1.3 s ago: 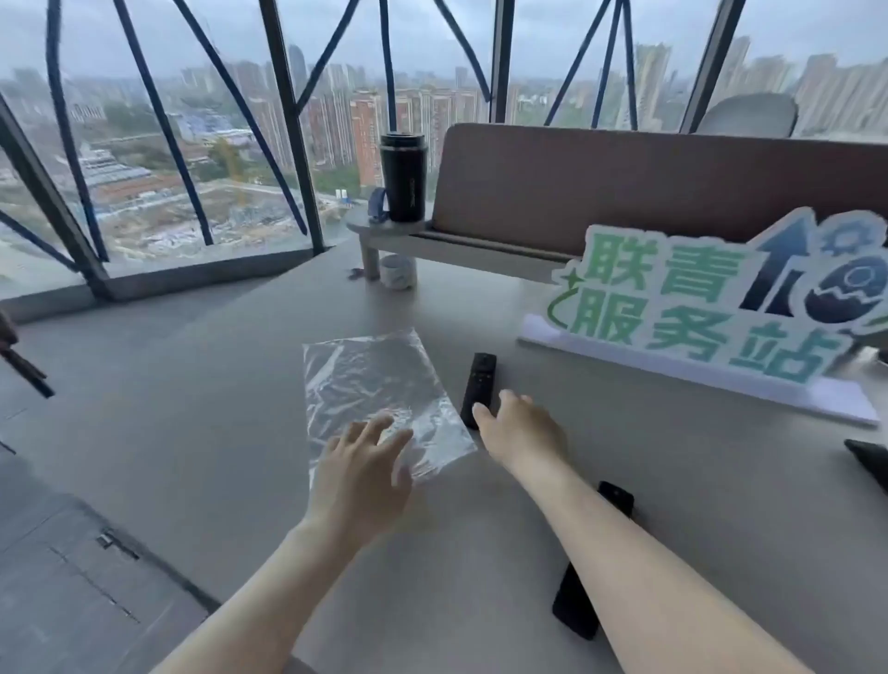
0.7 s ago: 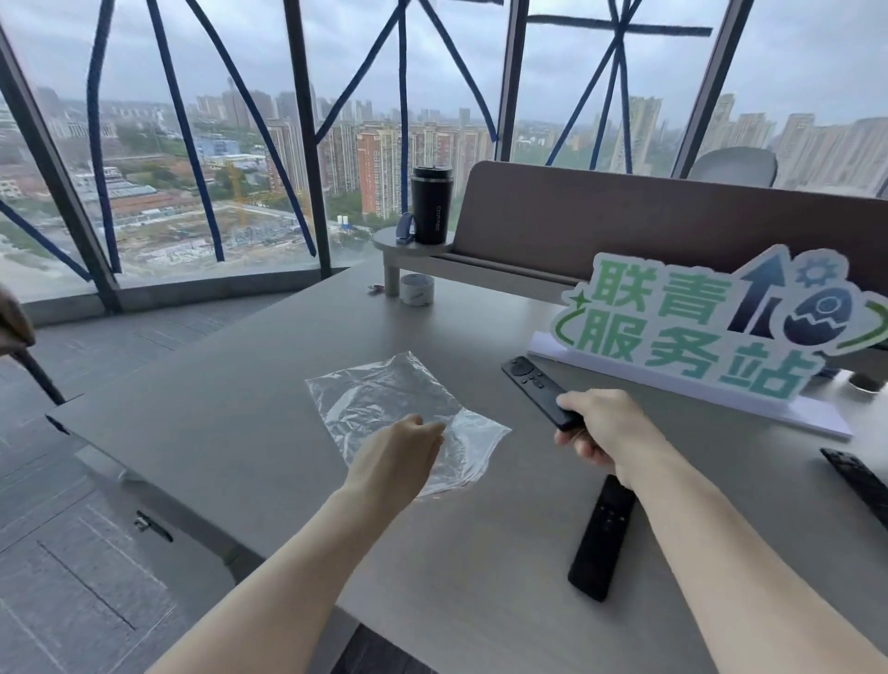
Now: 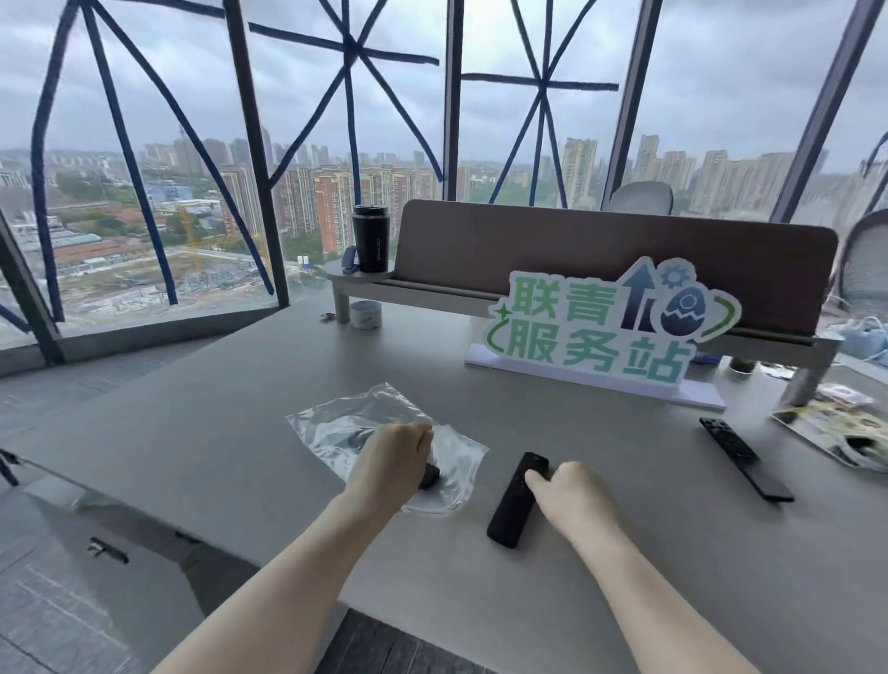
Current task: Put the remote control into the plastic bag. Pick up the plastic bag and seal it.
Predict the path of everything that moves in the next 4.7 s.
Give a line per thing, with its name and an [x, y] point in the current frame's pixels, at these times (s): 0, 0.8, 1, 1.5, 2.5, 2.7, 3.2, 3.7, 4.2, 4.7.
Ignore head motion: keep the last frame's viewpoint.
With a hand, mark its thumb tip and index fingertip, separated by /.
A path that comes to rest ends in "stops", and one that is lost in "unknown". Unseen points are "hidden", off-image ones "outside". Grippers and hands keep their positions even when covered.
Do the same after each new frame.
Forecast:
clear plastic zip bag: [382, 442] [390, 450] [398, 454] [486, 458] [462, 473] [458, 475] [479, 477] [531, 439] [570, 475] [578, 472]
black remote control: [518, 499] [460, 481] [439, 484] hidden hidden hidden hidden hidden hidden hidden
long black remote control: [745, 459] [745, 459] [745, 459] [735, 459] [547, 532] [547, 532] [520, 516] hidden hidden hidden
left hand: [423, 427]/[429, 434] [458, 432]/[451, 461] [456, 427]/[455, 446] [579, 407]/[584, 408] [528, 447]/[529, 457] [528, 460]/[519, 481] [440, 505]/[457, 472] [460, 315]/[459, 314] [484, 340]/[486, 343] [537, 317]/[541, 326]
right hand: [535, 476]/[549, 500] [478, 478]/[469, 496] [566, 484]/[546, 482] [745, 469]/[769, 479] [607, 490]/[592, 484] [563, 492]/[556, 476] [598, 478]/[561, 464] [641, 311]/[609, 302] [659, 299]/[651, 311] [549, 319]/[556, 331]

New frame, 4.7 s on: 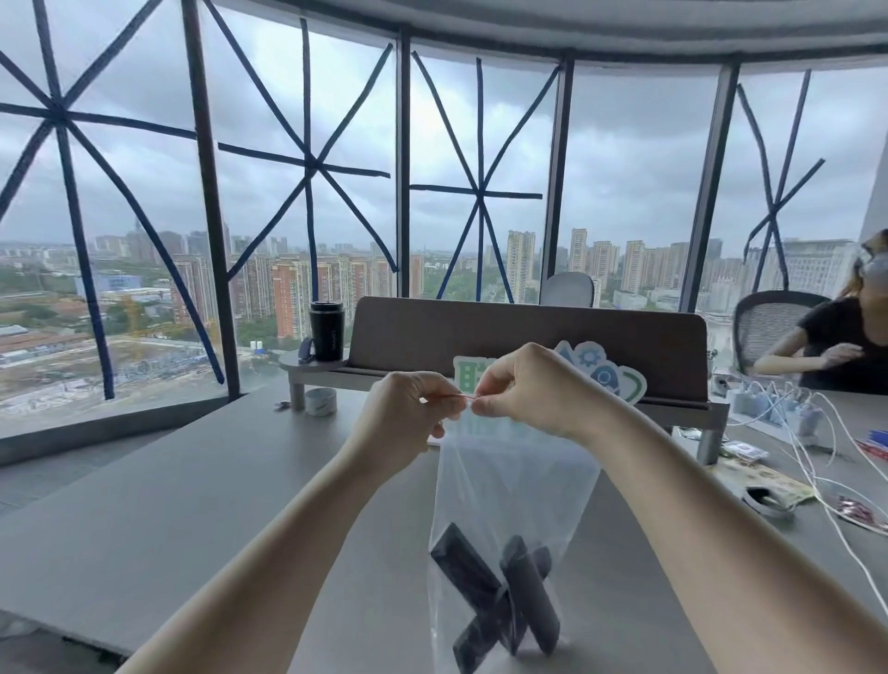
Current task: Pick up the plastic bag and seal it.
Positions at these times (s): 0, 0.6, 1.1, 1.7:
clear plastic zip bag: [505, 535] [481, 527] [423, 490] [386, 469]
left hand: [461, 402]/[464, 409] [437, 388]/[439, 397] [365, 374]/[369, 379] [329, 372]/[333, 372]
right hand: [469, 403]/[475, 413] [482, 398]/[485, 409] [509, 404]/[514, 418] [442, 364]/[458, 377]

